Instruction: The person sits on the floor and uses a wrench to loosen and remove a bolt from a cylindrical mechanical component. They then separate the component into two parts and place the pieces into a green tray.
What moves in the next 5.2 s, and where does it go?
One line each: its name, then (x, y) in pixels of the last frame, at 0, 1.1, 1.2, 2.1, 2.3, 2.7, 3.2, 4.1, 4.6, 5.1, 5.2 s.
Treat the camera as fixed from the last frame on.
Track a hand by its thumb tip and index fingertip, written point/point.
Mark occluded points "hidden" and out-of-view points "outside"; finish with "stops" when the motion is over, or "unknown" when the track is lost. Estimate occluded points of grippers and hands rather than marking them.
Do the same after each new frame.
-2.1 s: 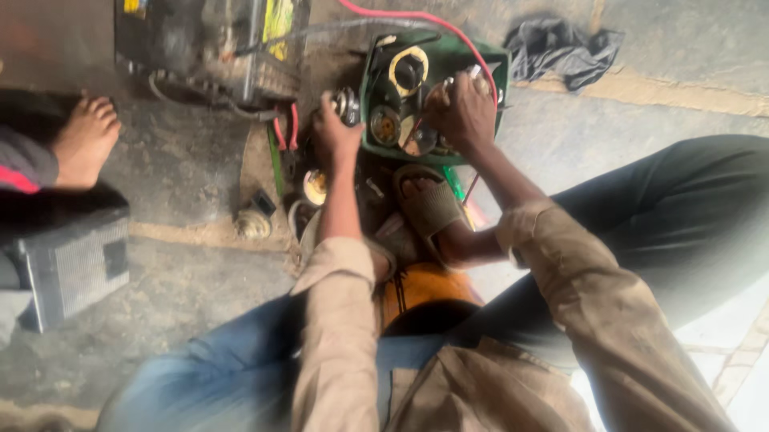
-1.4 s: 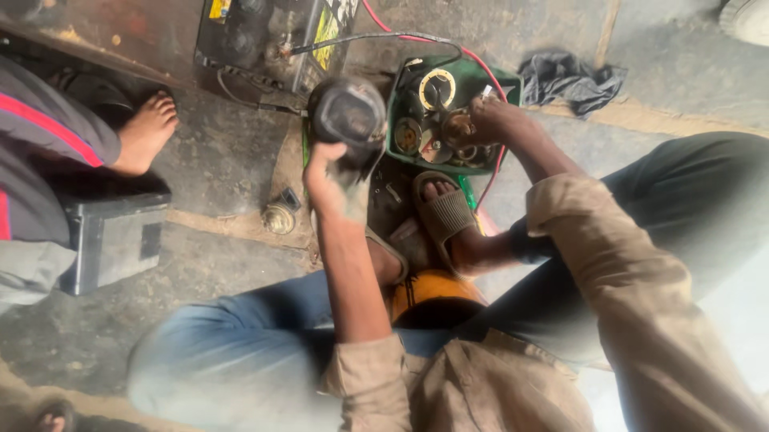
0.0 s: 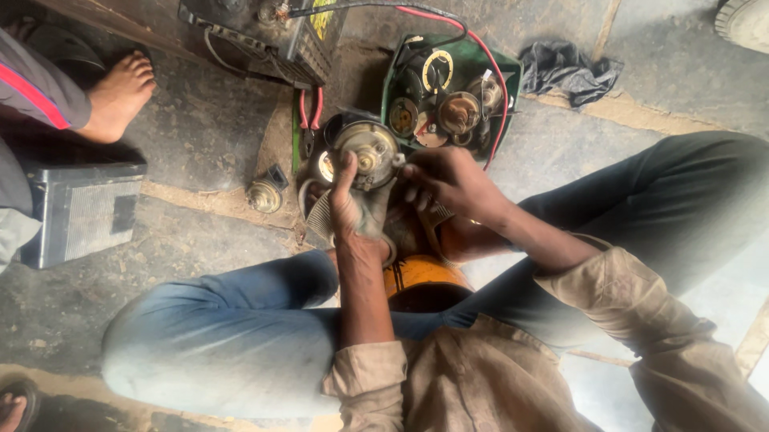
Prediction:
round metal horn with black housing: (365, 154) (357, 159) (361, 156) (357, 150) (361, 148) (355, 152) (356, 152) (362, 153) (377, 150) (368, 164) (374, 170)
small steel wrench: (406, 166) (401, 175) (403, 166) (398, 162) (401, 168) (408, 182) (406, 176) (403, 166) (405, 128) (401, 152) (402, 152)
left hand: (349, 158)/(358, 143) (337, 153)/(341, 142) (340, 154)/(341, 141) (345, 146)/(331, 134) (349, 144)/(342, 129) (338, 149)/(335, 137) (344, 145)/(344, 133) (345, 145)/(340, 134) (341, 148)/(364, 136) (334, 150)/(364, 127) (350, 149)/(376, 141)
right hand: (407, 172)/(400, 178) (433, 189)/(400, 160) (402, 172)/(402, 180) (410, 181)/(393, 151) (405, 136)/(409, 122) (398, 169)/(396, 180) (398, 160)/(399, 154) (405, 147)/(397, 152) (413, 132)/(407, 127) (408, 159)/(399, 157) (419, 172)/(423, 156)

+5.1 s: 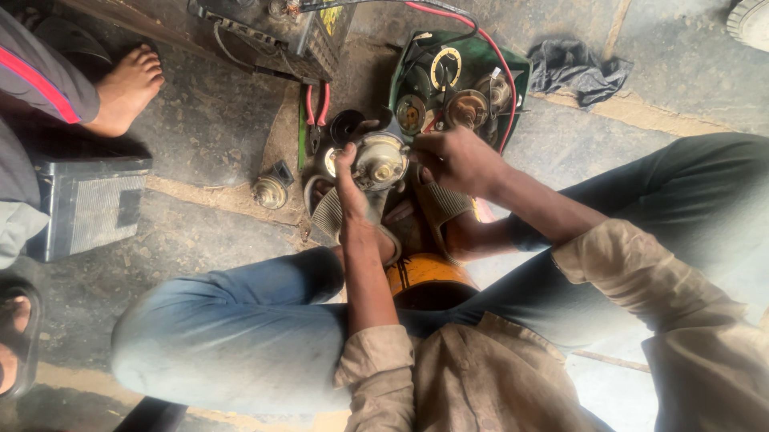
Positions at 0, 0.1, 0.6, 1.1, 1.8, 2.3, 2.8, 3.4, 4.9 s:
small steel wrench: (412, 150) (414, 150) (419, 151) (418, 146) (416, 140) (416, 156) (414, 134) (410, 125) (421, 158)
left hand: (347, 146)/(377, 124) (362, 146)/(388, 138) (351, 140)/(381, 127) (358, 139)/(383, 138) (366, 143)/(389, 134) (352, 141)/(376, 130) (359, 140)/(387, 130) (353, 143)/(377, 112) (361, 150)/(386, 143)
right hand: (419, 157)/(410, 155) (430, 171)/(434, 154) (425, 155)/(425, 160) (420, 146)/(405, 122) (419, 161)/(420, 146) (427, 157)/(420, 157) (422, 158)/(415, 147) (419, 135)/(420, 140) (424, 166)/(420, 164)

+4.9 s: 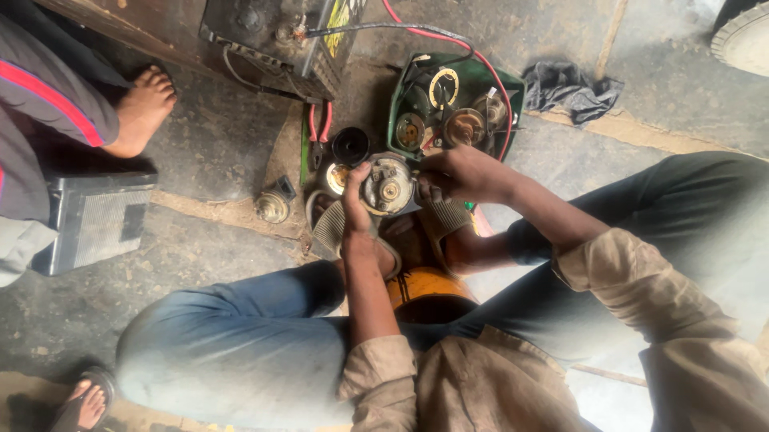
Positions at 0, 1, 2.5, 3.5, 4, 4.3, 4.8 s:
left hand: (363, 166)/(387, 159) (359, 168)/(381, 160) (375, 165)/(405, 157) (365, 162)/(401, 156) (346, 163)/(382, 156) (338, 162)/(366, 150) (364, 161)/(396, 160)
right hand: (424, 182)/(420, 180) (424, 179)/(419, 169) (422, 172)/(419, 152) (433, 185)/(420, 167) (424, 182)/(420, 171) (408, 171)/(410, 183) (431, 187)/(427, 178)

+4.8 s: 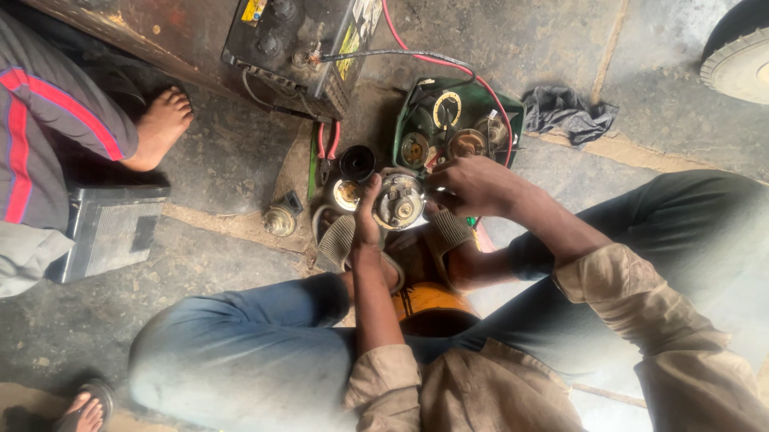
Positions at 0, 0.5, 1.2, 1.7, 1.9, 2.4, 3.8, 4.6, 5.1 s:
round metal horn with black housing: (398, 200) (393, 198) (416, 209) (421, 216) (421, 216) (411, 214) (412, 213) (425, 233) (431, 225)
small steel wrench: (434, 188) (431, 173) (432, 184) (432, 192) (434, 190) (438, 185) (430, 186) (438, 210) (441, 200)
left hand: (373, 176)/(402, 177) (369, 177)/(392, 168) (415, 190)/(419, 185) (416, 186)/(421, 199) (416, 189)/(423, 196) (416, 192)/(416, 194) (409, 189)/(415, 193) (426, 202)/(432, 209) (421, 195)/(429, 198)
right hand: (437, 202)/(432, 194) (433, 181)/(422, 167) (433, 195)/(428, 181) (443, 200)/(428, 188) (437, 201)/(423, 190) (433, 192)/(438, 190) (430, 191)/(423, 178) (445, 212)/(432, 200) (447, 203)/(436, 200)

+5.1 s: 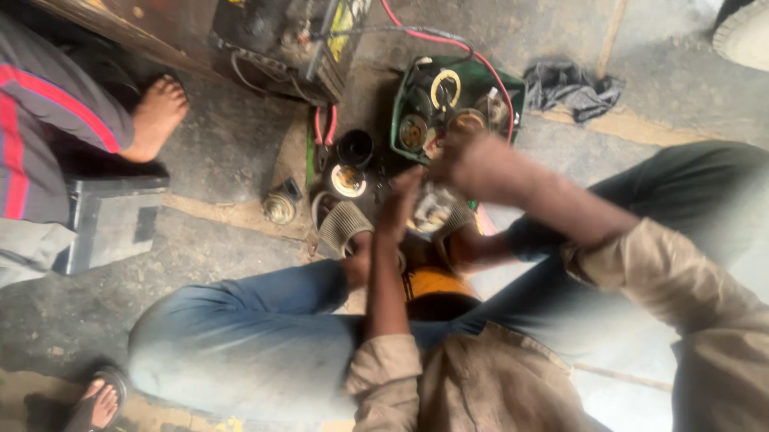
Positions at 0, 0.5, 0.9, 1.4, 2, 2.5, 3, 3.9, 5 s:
round metal horn with black housing: (429, 208) (418, 196) (418, 197) (424, 203) (418, 196) (422, 193) (415, 189) (415, 190) (412, 208)
small steel wrench: (437, 182) (441, 170) (435, 174) (440, 172) (445, 169) (434, 169) hidden hidden (437, 177)
left hand: (418, 178)/(427, 180) (406, 168)/(418, 173) (414, 174)/(420, 175) (423, 174)/(426, 180) (410, 172)/(422, 174) (421, 173)/(425, 173) (404, 167)/(416, 172) (413, 169)/(418, 176) (400, 174)/(420, 174)
right hand: (443, 184)/(432, 182) (449, 174)/(448, 168) (441, 178)/(444, 177) (453, 179)/(424, 176) (442, 176)/(437, 167) (449, 179)/(435, 164) (435, 183)/(429, 165) (431, 188)/(419, 170) (438, 196)/(438, 174)

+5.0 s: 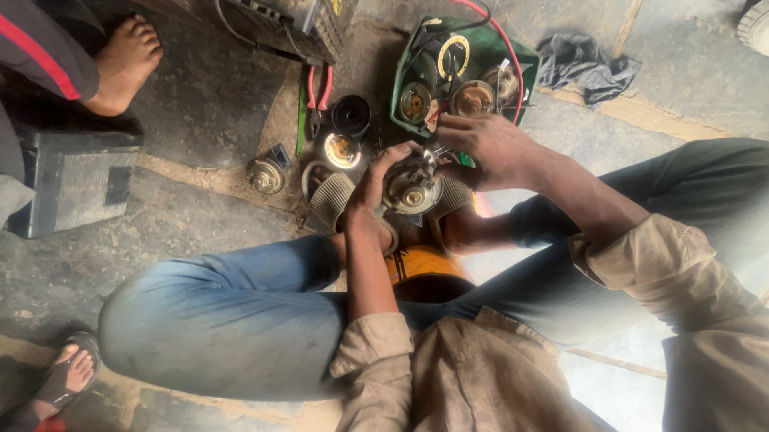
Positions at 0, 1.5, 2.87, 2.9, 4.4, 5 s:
round metal horn with black housing: (411, 186) (417, 192) (392, 155) stops
small steel wrench: (440, 154) (445, 158) (440, 148) (441, 150) (437, 156) (443, 178)
left hand: (401, 149)/(421, 149) (414, 162)/(429, 151) (376, 141)/(384, 124) (375, 141)/(384, 124) (375, 134)/(382, 116) (373, 133)/(381, 114)
right hand: (440, 175)/(441, 151) (444, 175)/(433, 163) (441, 147)/(438, 153) (442, 147)/(438, 151) (428, 158)/(427, 159) (430, 162)/(426, 170)

